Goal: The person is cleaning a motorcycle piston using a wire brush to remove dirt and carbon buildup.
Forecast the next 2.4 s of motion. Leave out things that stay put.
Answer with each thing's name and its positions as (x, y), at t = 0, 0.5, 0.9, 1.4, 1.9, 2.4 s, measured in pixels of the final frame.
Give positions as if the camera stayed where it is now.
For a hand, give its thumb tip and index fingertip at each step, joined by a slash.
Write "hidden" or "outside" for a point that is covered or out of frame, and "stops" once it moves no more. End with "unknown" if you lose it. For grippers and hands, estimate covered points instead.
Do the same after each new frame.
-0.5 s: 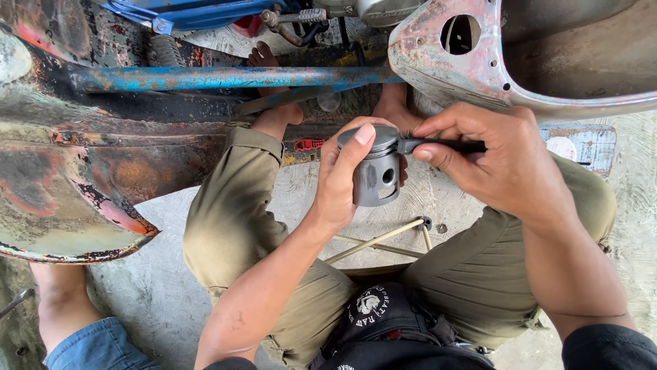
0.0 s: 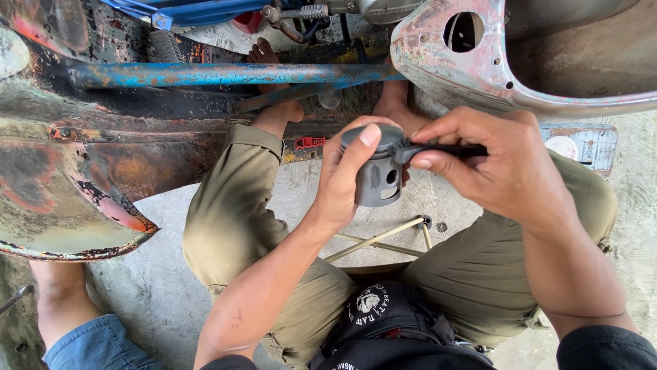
gray metal piston: (377, 166) (380, 168) (377, 169) (377, 165) (381, 152) (382, 145)
black-handled wire brush: (439, 151) (436, 154) (448, 144) (454, 152) (453, 140) (454, 134)
left hand: (375, 131)/(397, 136) (377, 133)/(401, 137) (375, 133)/(401, 138) (384, 150)/(397, 127) (416, 167)/(387, 111) (426, 168)/(380, 104)
right hand: (414, 159)/(416, 139) (413, 164)/(419, 140) (419, 154)/(424, 134) (430, 149)/(430, 141) (435, 134)/(437, 132) (434, 135)/(437, 132)

